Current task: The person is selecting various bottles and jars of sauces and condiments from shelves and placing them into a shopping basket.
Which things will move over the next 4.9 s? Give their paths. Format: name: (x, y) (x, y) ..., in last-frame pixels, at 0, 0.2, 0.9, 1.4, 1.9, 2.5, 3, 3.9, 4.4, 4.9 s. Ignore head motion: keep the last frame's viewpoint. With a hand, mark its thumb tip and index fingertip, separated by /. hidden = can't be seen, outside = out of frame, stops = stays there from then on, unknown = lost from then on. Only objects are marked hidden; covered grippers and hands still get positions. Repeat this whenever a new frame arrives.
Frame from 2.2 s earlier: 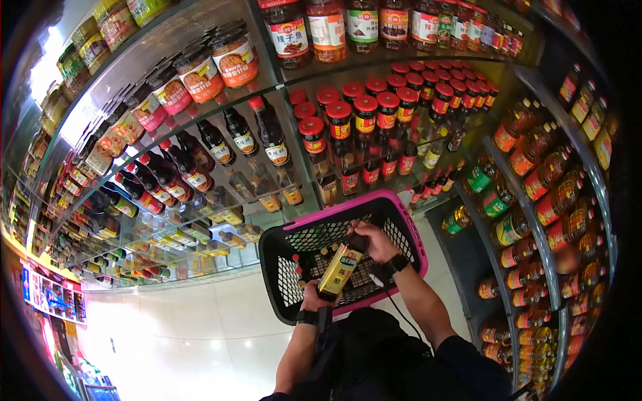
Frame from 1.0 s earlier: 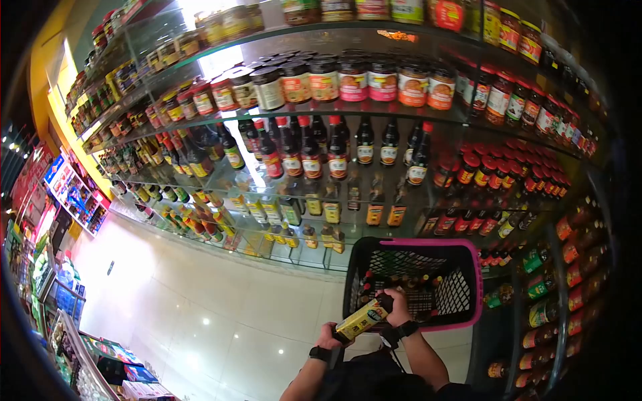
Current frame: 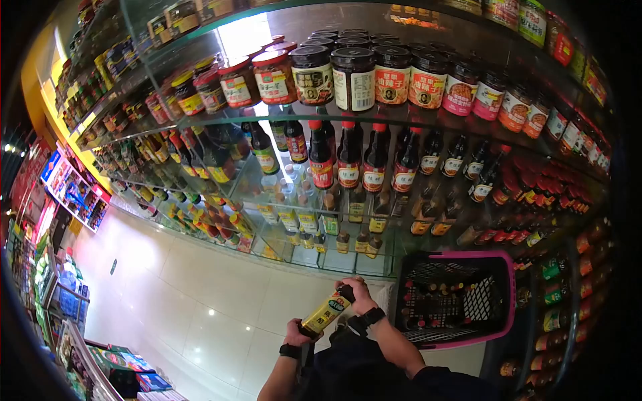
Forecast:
square bottle with long pale yellow label: (326, 313) (331, 293) (364, 251) (353, 236) (355, 230) (352, 221) (351, 222) (353, 221) (368, 214) (368, 214)
left hand: (301, 317)/(314, 315) (305, 293)/(318, 292) (338, 229)/(342, 233) (341, 222)/(346, 219) (343, 218)/(347, 217) (339, 211)/(346, 211) (344, 216)/(344, 213) (340, 214)/(345, 215) (329, 232)/(334, 232) (340, 258)/(337, 258)
right hand: (346, 277)/(344, 280) (357, 259)/(355, 261) (385, 241)/(387, 241) (342, 218)/(349, 213) (341, 211)/(349, 206) (337, 195)/(345, 191) (338, 193)/(355, 187) (340, 201)/(356, 194) (354, 225)/(358, 228) (355, 273)/(355, 275)

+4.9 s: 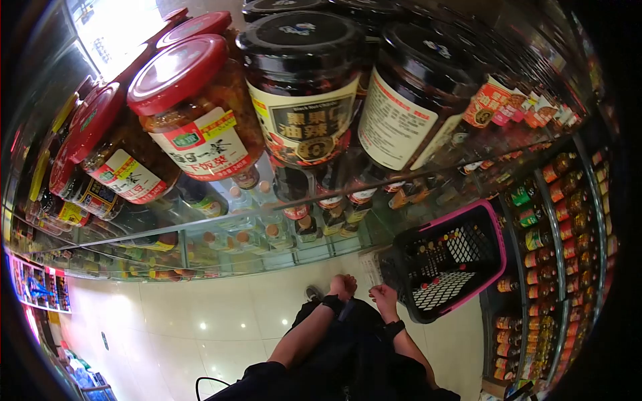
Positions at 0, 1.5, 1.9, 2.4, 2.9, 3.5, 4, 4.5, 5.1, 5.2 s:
dark bottle with yellow label and red neck: hidden (451, 239) (451, 239) (451, 239) hidden hidden (490, 243) (508, 259) (502, 265) (501, 266)
left hand: (347, 274)/(344, 276) (389, 354)/(392, 357) (424, 351)/(428, 354) (459, 303)/(462, 307) (470, 273)/(475, 273) (471, 272)/(478, 268) (470, 269)/(475, 266) (491, 262)/(494, 256) (488, 269)/(492, 264) (487, 270)/(491, 265)
right hand: (373, 288)/(372, 288) (428, 335)/(426, 333) (463, 326)/(461, 325) (490, 274)/(488, 273) (473, 229)/(472, 224) (461, 224)/(460, 224) (490, 234)/(490, 233) (517, 236)/(514, 239) (507, 237)/(507, 242) (507, 238)/(507, 243)

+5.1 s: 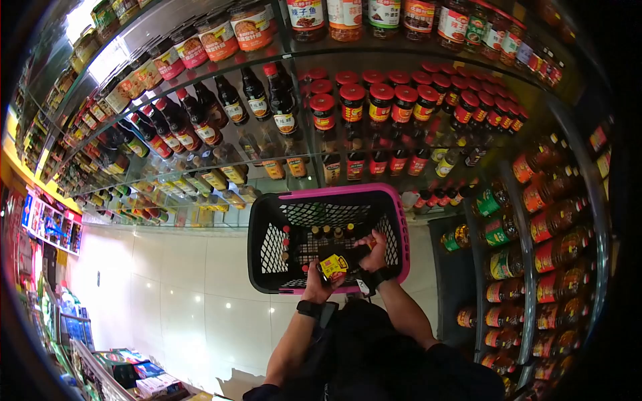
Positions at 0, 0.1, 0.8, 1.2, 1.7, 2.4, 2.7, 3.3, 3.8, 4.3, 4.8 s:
dark bottle with yellow label and red neck: (341, 262) (343, 264) (310, 288) (248, 313) (197, 314) (134, 272) (131, 259) (88, 223) (74, 179) (81, 164) (82, 159)
left hand: (317, 257)/(335, 256) (319, 259)/(335, 259) (293, 288)/(301, 283) (234, 317)/(235, 309) (187, 318)/(192, 311) (124, 274)/(128, 267) (120, 257)/(122, 251) (84, 226)/(87, 223) (72, 186)/(74, 183) (79, 167)/(82, 166) (77, 162)/(79, 160)
right hand: (374, 229)/(373, 237) (375, 231)/(374, 239) (339, 252)/(341, 259) (277, 286)/(279, 291) (195, 286)/(198, 286) (130, 241)/(132, 245) (132, 231)/(133, 235) (78, 198)/(79, 199) (63, 161)/(64, 162) (67, 152)/(68, 151) (69, 149)/(70, 148)

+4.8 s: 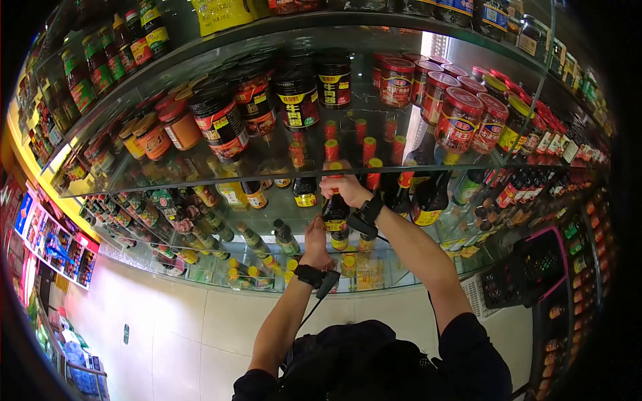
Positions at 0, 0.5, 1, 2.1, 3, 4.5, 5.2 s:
left hand: (320, 216)/(330, 212) (316, 213)/(325, 207) (315, 211)/(322, 205) (310, 218)/(313, 212) (301, 292)/(307, 294) (491, 336)/(493, 339) (537, 299)/(538, 301)
right hand: (323, 180)/(332, 180) (319, 178)/(325, 176) (321, 177)/(326, 167) (338, 200)/(348, 176) (375, 311)/(371, 310) (497, 381)/(500, 380) (543, 345)/(544, 343)

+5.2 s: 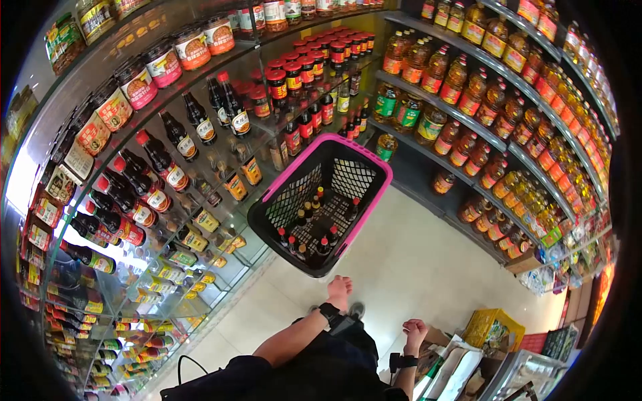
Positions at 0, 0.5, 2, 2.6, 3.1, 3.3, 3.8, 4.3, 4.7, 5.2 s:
brown bottle with orange and white label: (316, 204) (316, 204) (316, 204) (318, 196) (321, 187) (319, 176) (325, 189) (329, 203) (339, 222) (349, 256)
left hand: (341, 275)/(345, 278) (328, 243)/(335, 243) (310, 236)/(312, 238) (312, 233)/(313, 234) (307, 221)/(310, 220) (305, 200)/(313, 199) (316, 189)/(329, 183) (308, 199)/(322, 198) (310, 218)/(322, 214) (320, 277)/(331, 270)
right hand: (412, 321)/(410, 319) (414, 236)/(412, 235) (319, 184)/(314, 185) (306, 186)/(311, 185) (313, 166)/(317, 164) (311, 138)/(318, 142) (309, 141)/(316, 146) (331, 156)/(335, 161) (360, 184)/(362, 191) (368, 209)/(371, 216)

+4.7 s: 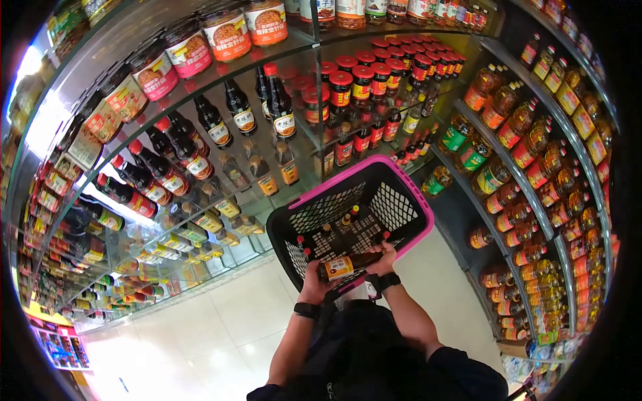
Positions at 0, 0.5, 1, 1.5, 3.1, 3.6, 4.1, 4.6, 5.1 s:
brown bottle with orange and white label: (347, 265) (344, 303) (316, 339) (242, 379) (78, 334) (56, 302) (52, 284) (48, 268) (48, 266)
left hand: (318, 258)/(331, 257) (304, 313)/(318, 310) (286, 341)/(303, 335) (232, 379)/(239, 371) (82, 339)/(85, 337) (60, 308)/(61, 304) (55, 285)/(60, 283) (51, 270)/(55, 267) (52, 269)/(56, 263)
right hand: (384, 238)/(383, 246) (379, 270)/(379, 278) (343, 305)/(346, 311) (240, 357)/(243, 360) (62, 315)/(64, 317) (43, 285)/(45, 285) (38, 269)/(39, 270) (38, 260)/(38, 259) (37, 259)/(37, 255)

